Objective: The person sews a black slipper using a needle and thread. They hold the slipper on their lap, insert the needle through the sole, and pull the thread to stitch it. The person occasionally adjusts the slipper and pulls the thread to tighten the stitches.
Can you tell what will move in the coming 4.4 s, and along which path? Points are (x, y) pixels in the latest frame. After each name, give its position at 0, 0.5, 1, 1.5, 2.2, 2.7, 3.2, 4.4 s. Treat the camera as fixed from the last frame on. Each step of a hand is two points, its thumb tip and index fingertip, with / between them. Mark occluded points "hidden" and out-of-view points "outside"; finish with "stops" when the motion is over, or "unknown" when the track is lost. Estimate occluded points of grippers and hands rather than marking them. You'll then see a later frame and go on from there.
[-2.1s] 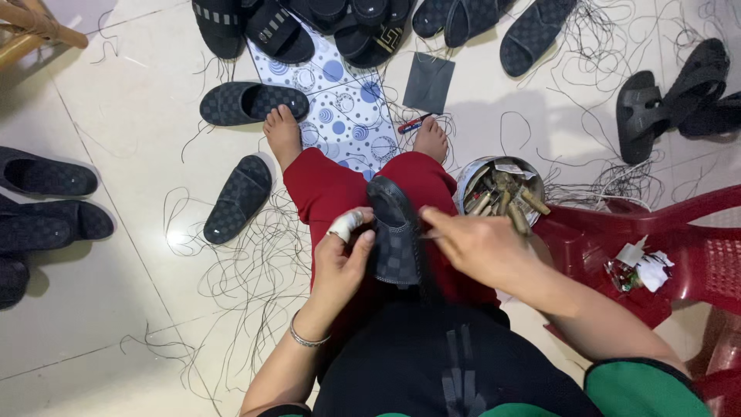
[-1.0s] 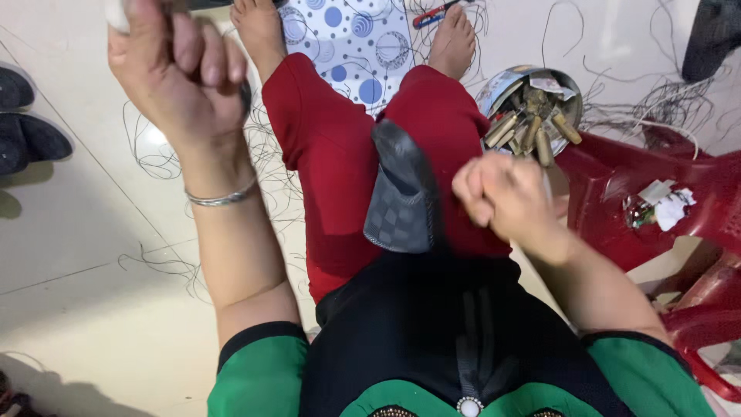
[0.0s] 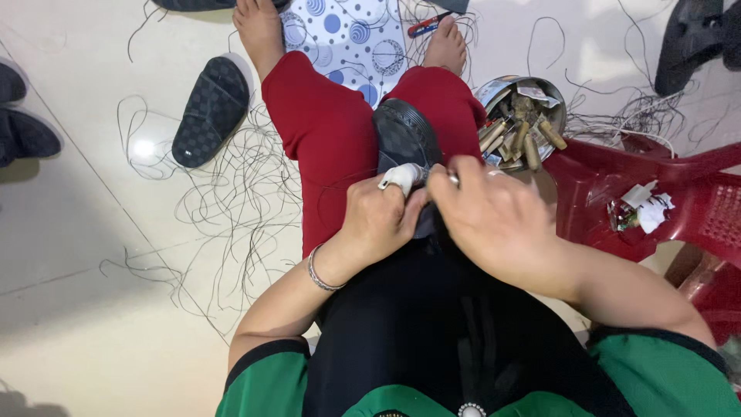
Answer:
black checkered slipper: (408, 156) (410, 171) (413, 175) stops
wooden-handled sewing awl: (452, 181) (448, 178) (456, 187) (454, 183) (529, 207) hidden hidden (606, 167)
black sewing thread: (347, 182) (405, 170) (416, 177) (412, 179) (462, 190) (366, 162) hidden hidden
left hand: (426, 191)/(394, 203) (364, 169)/(363, 162) (399, 192)/(399, 183) (383, 223)/(382, 213) (352, 147)/(322, 119) (341, 153)/(320, 129) (326, 161)/(335, 151) (269, 158)/(280, 160)
right hand: (458, 181)/(443, 175) (439, 190)/(443, 169) (444, 187)/(446, 172) (445, 184)/(445, 171) (491, 207)/(515, 213) (458, 171)/(447, 168) (434, 4)/(439, 4) (628, 86)/(639, 101)

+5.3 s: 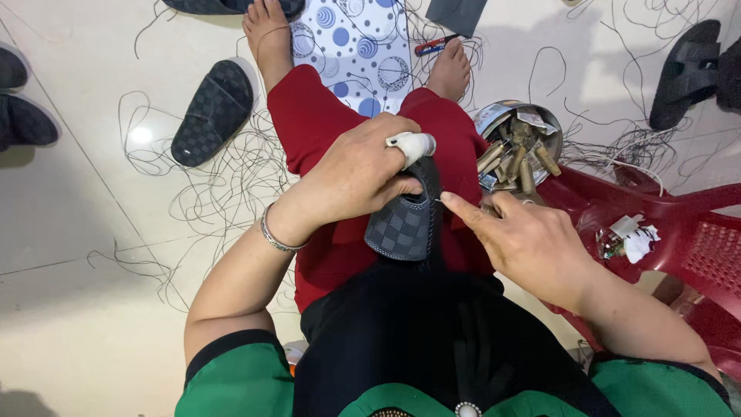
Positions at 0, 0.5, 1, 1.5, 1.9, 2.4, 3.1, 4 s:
wooden-handled sewing awl: (477, 205) (438, 200) (449, 203) (538, 213) hidden hidden hidden (478, 202)
black sewing thread: hidden hidden (416, 205) (462, 209) (355, 187) (472, 203) (347, 146) hidden
left hand: (421, 187)/(397, 166) (424, 189)/(414, 149) (403, 218)/(405, 216) (373, 195)/(363, 163) (325, 176)/(325, 162) (371, 252)/(327, 260) (241, 44)/(275, 48) (395, 183)/(404, 131)
right hand: (478, 220)/(446, 203) (434, 213)/(436, 196) (446, 215)/(448, 198) (521, 233)/(502, 180) (473, 245)/(465, 240) (699, 116)/(708, 101) (488, 180)/(481, 214) (487, 212)/(445, 201)

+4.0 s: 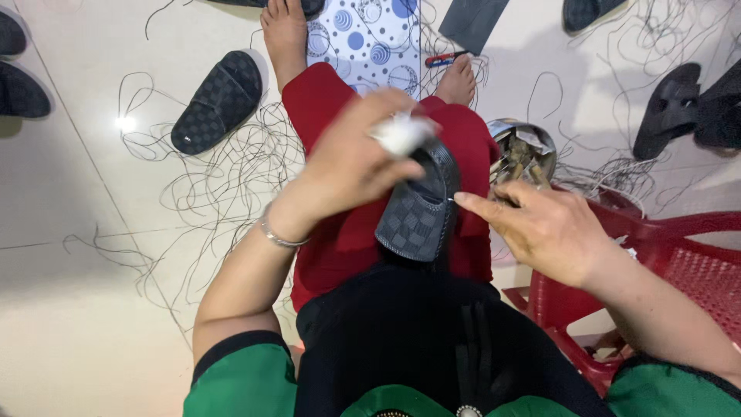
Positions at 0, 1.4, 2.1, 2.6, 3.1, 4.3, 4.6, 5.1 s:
wooden-handled sewing awl: (492, 203) (475, 208) (517, 203) (545, 199) (697, 177) (545, 193) (491, 199) (448, 189)
black sewing thread: hidden hidden (432, 215) (468, 226) (478, 200) (330, 179) (368, 187) (358, 192)
left hand: (423, 174)/(432, 126) (432, 210)/(422, 202) (423, 206)/(412, 162) (412, 237)/(414, 210) (371, 235)/(348, 242) (195, 142)/(201, 160) (347, 142)/(348, 122) (443, 171)/(436, 146)
right hand: (498, 213)/(462, 199) (498, 219)/(482, 192) (470, 234)/(451, 223) (524, 179)/(527, 184) (737, 141)/(731, 149) (541, 204)/(523, 166) (500, 215)/(467, 193) (464, 198)/(470, 187)

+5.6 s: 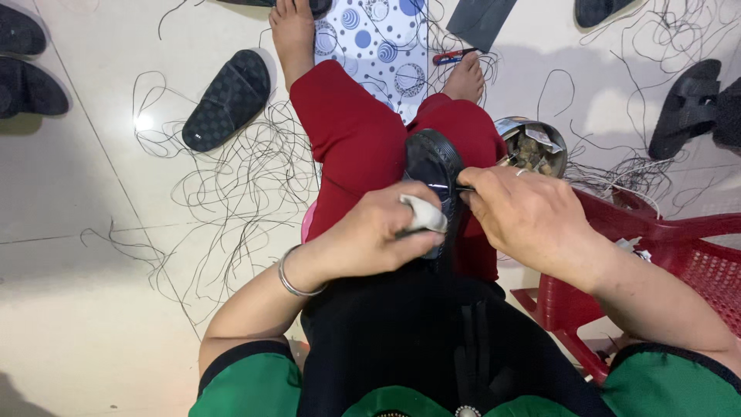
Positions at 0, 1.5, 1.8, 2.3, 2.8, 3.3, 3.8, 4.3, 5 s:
black checkered slipper: (433, 185) (424, 198) (424, 198) (424, 198) (424, 198) (421, 198) (434, 201) (439, 209) (433, 215)
wooden-handled sewing awl: (456, 188) (535, 190) (530, 189) (522, 188) (512, 187) (509, 182) (464, 183) (463, 189) (515, 224)
black sewing thread: (347, 189) hidden hidden (359, 152) (362, 168) hidden hidden hidden (447, 210)
left hand: (439, 236)/(411, 234) (424, 211)/(424, 176) (391, 226)/(377, 232) (261, 73)/(300, 86) (235, 129)/(233, 136) (444, 164)/(436, 143) (431, 198)/(415, 193) (434, 201)/(423, 200) (429, 202)/(431, 174)
right hand: (474, 192)/(467, 178) (542, 162)/(570, 147) (706, 91)/(673, 70) (498, 154)/(503, 192) (519, 198)/(493, 176) (510, 221)/(474, 175) (473, 191)/(474, 175) (481, 199)/(468, 179) (472, 227)/(452, 221)

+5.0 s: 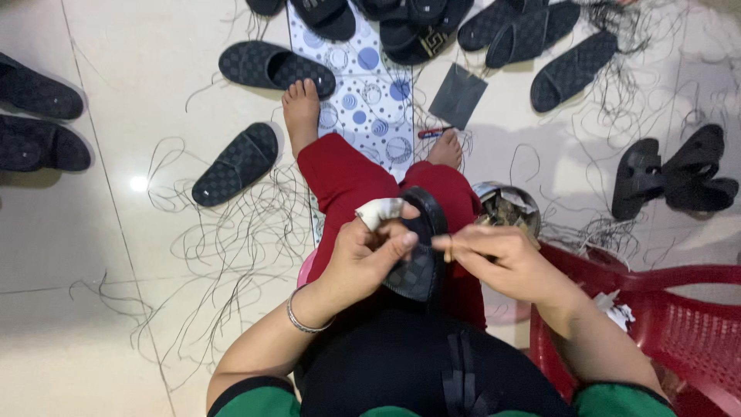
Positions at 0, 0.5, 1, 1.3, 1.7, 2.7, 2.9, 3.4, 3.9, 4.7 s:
wooden-handled sewing awl: (486, 256) (691, 153) (575, 204) (488, 242) (474, 230) (445, 220) (441, 222) (494, 227) (497, 231) (501, 236)
black sewing thread: (431, 244) (401, 220) (373, 196) (453, 241) (345, 233) hidden hidden (457, 225) (470, 236) (452, 228)
left hand: (415, 236)/(417, 215) (383, 262)/(365, 266) (295, 133)/(329, 152) (456, 257)/(447, 232) (242, 212)/(233, 216) (415, 226)/(403, 215) (424, 251)/(407, 253) (415, 230)/(421, 199) (404, 214)/(407, 200) (405, 216)/(401, 201)
right hand: (452, 259)/(435, 255) (656, 148)/(675, 132) (470, 203)/(472, 237) (459, 241)/(445, 248) (483, 245)/(455, 224) (452, 231)/(455, 220) (451, 230)/(456, 224) (505, 237)/(473, 219) (542, 257)/(557, 290) (465, 219)/(461, 228)

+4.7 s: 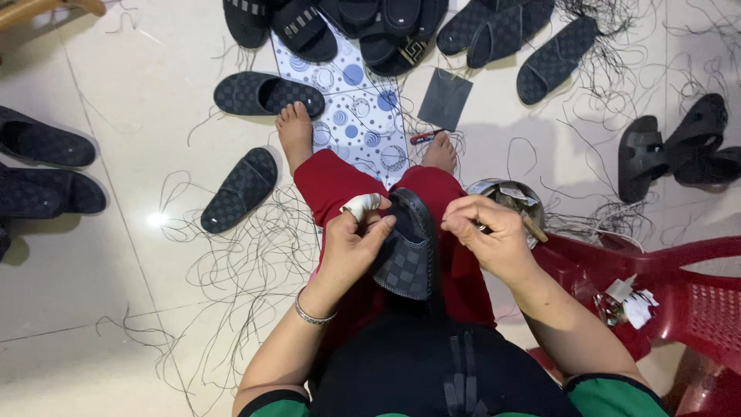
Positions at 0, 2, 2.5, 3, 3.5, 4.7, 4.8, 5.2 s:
black checkered slipper: (408, 248) (407, 251) (407, 251) (407, 251) (449, 215) (417, 256) stops
wooden-handled sewing awl: (484, 228) hidden hidden (487, 219) (514, 251) (471, 232) (474, 230) (440, 226)
black sewing thread: (438, 226) (459, 230) (346, 204) (367, 233) hidden hidden hidden hidden
left hand: (392, 219)/(387, 205) (361, 263)/(369, 271) (225, 156)/(262, 163) (319, 225)/(324, 240) (194, 288)/(218, 290) (420, 226)/(426, 194) (424, 224)/(427, 196) (430, 214)/(418, 197)

